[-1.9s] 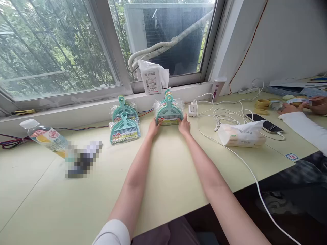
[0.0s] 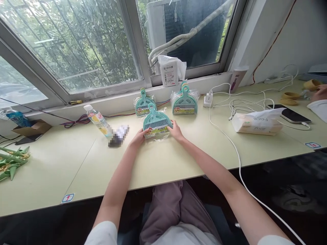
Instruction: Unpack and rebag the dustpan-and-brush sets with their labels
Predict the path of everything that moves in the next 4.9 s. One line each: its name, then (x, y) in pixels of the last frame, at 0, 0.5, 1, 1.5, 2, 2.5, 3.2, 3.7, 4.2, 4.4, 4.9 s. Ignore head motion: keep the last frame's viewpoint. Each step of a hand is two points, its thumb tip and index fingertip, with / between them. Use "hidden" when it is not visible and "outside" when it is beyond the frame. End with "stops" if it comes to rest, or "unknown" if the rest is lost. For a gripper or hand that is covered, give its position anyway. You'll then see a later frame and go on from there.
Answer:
teal dustpan: (156, 121) (154, 117) (159, 121) (162, 123) (159, 129) (164, 123) (159, 128) (156, 128) (156, 128) (159, 130) (164, 133)
small teal brush: (156, 120) (154, 117) (159, 121) (161, 123) (159, 129) (163, 123) (158, 127) (156, 129) (157, 129) (159, 131) (164, 135)
colorful paper label: (158, 131) (159, 125) (165, 127) (167, 129) (167, 132) (171, 126) (164, 132) (165, 147) (220, 116) (221, 122) (221, 122)
clear plastic bag: (157, 124) (154, 118) (159, 122) (160, 122) (149, 124) (119, 121) (120, 137) stops
left hand: (150, 128)/(151, 128) (155, 132)/(153, 126) (152, 128)/(157, 126) (146, 124)/(154, 126) (135, 121)/(136, 117) (111, 131)/(107, 128) (150, 126)/(150, 125) (146, 126)/(147, 124) (145, 126)/(147, 124) (148, 126)/(150, 124) (157, 128)/(159, 124)
right hand: (169, 126)/(170, 120) (162, 127)/(162, 128) (169, 121)/(170, 120) (170, 121)/(172, 121) (166, 124)/(167, 122) (173, 119)/(174, 118) (169, 127)/(169, 129) (166, 139)/(168, 138) (208, 115)/(204, 115) (186, 115)/(184, 115) (161, 128)/(164, 128)

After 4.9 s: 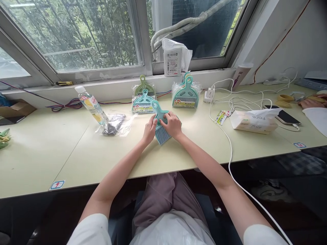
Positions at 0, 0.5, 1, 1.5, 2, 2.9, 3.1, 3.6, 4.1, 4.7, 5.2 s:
teal dustpan: (162, 125) (151, 126) (151, 129) (167, 127) (173, 129) (171, 129) (168, 127) (159, 121) stops
small teal brush: (162, 127) (184, 117) (184, 125) (183, 123) (173, 129) (172, 129) (168, 127) (159, 121) stops
left hand: (156, 119)/(158, 114) (140, 118)/(142, 122) (141, 120)/(140, 125) (155, 125)/(153, 132) (155, 127)/(158, 122) (155, 128)/(160, 128) (153, 118)/(148, 108) (155, 123)/(150, 118) (155, 124)/(150, 116) (155, 124)/(152, 118) (156, 124)/(153, 118)
right hand: (160, 119)/(163, 119) (184, 107)/(184, 114) (182, 119)/(185, 119) (179, 118)/(180, 116) (166, 126)/(167, 125) (164, 127)/(165, 126) (164, 121)/(166, 121) (212, 111)/(213, 106) (220, 118)/(224, 114) (218, 117)/(224, 114) unknown

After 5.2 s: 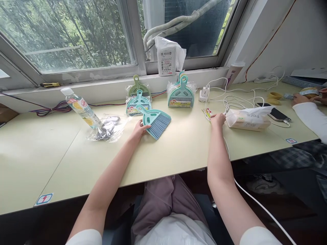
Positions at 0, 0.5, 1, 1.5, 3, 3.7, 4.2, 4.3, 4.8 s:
teal dustpan: (155, 122) (155, 122) (155, 123) (155, 125) (155, 115) (159, 112) (155, 121) (156, 121) (159, 118)
small teal brush: (156, 122) (156, 123) (154, 125) (155, 125) (155, 115) (159, 111) (154, 120) (156, 120) (159, 117)
colorful paper label: (212, 114) (213, 113) (163, 118) (157, 133) (159, 119) (164, 116) (160, 122) (161, 122) (163, 119)
clear plastic bag: (107, 129) (107, 129) (107, 129) (107, 129) (107, 129) (130, 107) (127, 113) (127, 118) (132, 113)
left hand: (152, 126)/(148, 120) (151, 126)/(147, 119) (149, 123)/(148, 118) (153, 129)/(153, 122) (133, 114)/(135, 111) (130, 126)/(140, 127) (132, 126)/(134, 120) (129, 125)/(131, 121) (129, 120)/(131, 120)

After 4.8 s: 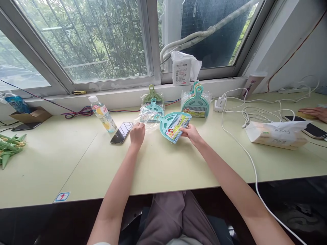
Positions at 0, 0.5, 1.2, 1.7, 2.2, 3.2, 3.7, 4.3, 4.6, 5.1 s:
teal dustpan: (173, 126) (167, 129) (166, 124) (173, 121) (169, 123) (169, 121) (170, 121) (170, 121) (173, 118) (173, 116)
small teal brush: (173, 125) (167, 129) (166, 124) (172, 120) (168, 122) (169, 121) (170, 120) (169, 120) (173, 118) (173, 116)
colorful paper label: (177, 128) (172, 131) (171, 129) (177, 125) (173, 128) (174, 127) (176, 126) (175, 127) (178, 124) (178, 124)
clear plastic bag: (148, 120) (151, 116) (150, 114) (148, 111) (155, 115) (160, 116) (162, 116) (164, 118) (172, 119) (174, 119)
left hand: (144, 126)/(145, 126) (152, 127)/(153, 128) (149, 122)/(138, 119) (139, 121)/(139, 113) (153, 127)/(153, 118) (164, 128)/(165, 124) (157, 126)/(160, 118) (163, 127)/(160, 121) (175, 134)/(174, 128) (170, 131)/(167, 123)
right hand: (179, 128)/(180, 125) (173, 132)/(174, 128) (173, 130)/(174, 127) (178, 126)/(180, 123) (175, 129)/(175, 125) (176, 128)/(179, 123) (177, 127)/(179, 122) (176, 128)/(178, 123) (179, 127)/(182, 121) (179, 126)/(182, 120)

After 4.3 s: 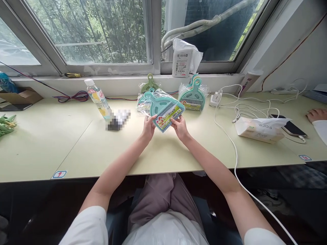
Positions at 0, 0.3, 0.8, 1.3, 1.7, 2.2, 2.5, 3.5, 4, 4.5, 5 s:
teal dustpan: (166, 110) (169, 108) (169, 106) (169, 107) (169, 107) (163, 105) (156, 107) (164, 113) (168, 110) (167, 111) (177, 108)
small teal brush: (165, 110) (169, 108) (169, 106) (169, 106) (169, 106) (163, 104) (156, 107) (164, 113) (167, 109) (167, 110) (177, 108)
colorful paper label: (170, 116) (173, 115) (173, 114) (172, 114) (172, 114) (166, 112) (159, 113) (166, 120) (170, 117) (168, 119) (177, 115)
clear plastic bag: (160, 106) (168, 107) (169, 107) (169, 107) (169, 108) (163, 107) (156, 109) (164, 114) (168, 111) (167, 112) (177, 109)
left hand: (158, 116)/(157, 110) (169, 123)/(169, 118) (165, 120)/(163, 113) (165, 120)/(163, 114) (165, 119)/(162, 114) (157, 117)/(155, 110) (149, 117)/(149, 112) (158, 124)/(160, 121) (161, 123)/(159, 116) (159, 121)/(157, 116) (157, 118)/(156, 115)
right hand: (171, 118)/(173, 113) (174, 116)/(177, 111) (174, 116)/(177, 111) (174, 116)/(177, 111) (176, 114)/(177, 111) (178, 111)/(175, 113) (180, 116)/(175, 110) (177, 115)/(179, 110) (180, 114)/(182, 106) (173, 121)/(176, 112) (187, 114)/(187, 114)

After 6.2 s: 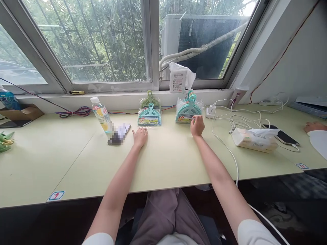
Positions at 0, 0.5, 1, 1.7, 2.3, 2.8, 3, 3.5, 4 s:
teal dustpan-and-brush set with label: (150, 116) (151, 126) (157, 133) (158, 126) (164, 124) (165, 127) (168, 126) (165, 133) (172, 128)
clear plastic bag: (150, 117) (151, 126) (157, 134) (158, 127) (165, 124) (166, 126) (167, 125) (157, 126) (124, 126)
left hand: (146, 131)/(147, 130) (150, 130)/(150, 136) (147, 133)/(146, 133) (150, 129)/(149, 124) (156, 132)/(157, 125) (155, 133)/(158, 127) (150, 128)/(154, 128) (146, 123)/(145, 120) (116, 126)/(109, 121)
right hand: (195, 120)/(193, 118) (160, 138)/(154, 136) (169, 133)/(168, 129) (164, 135)/(162, 136) (171, 128)/(171, 127) (173, 128)/(174, 125) (174, 127)/(175, 125) (171, 129)/(173, 123) (179, 126)/(180, 123)

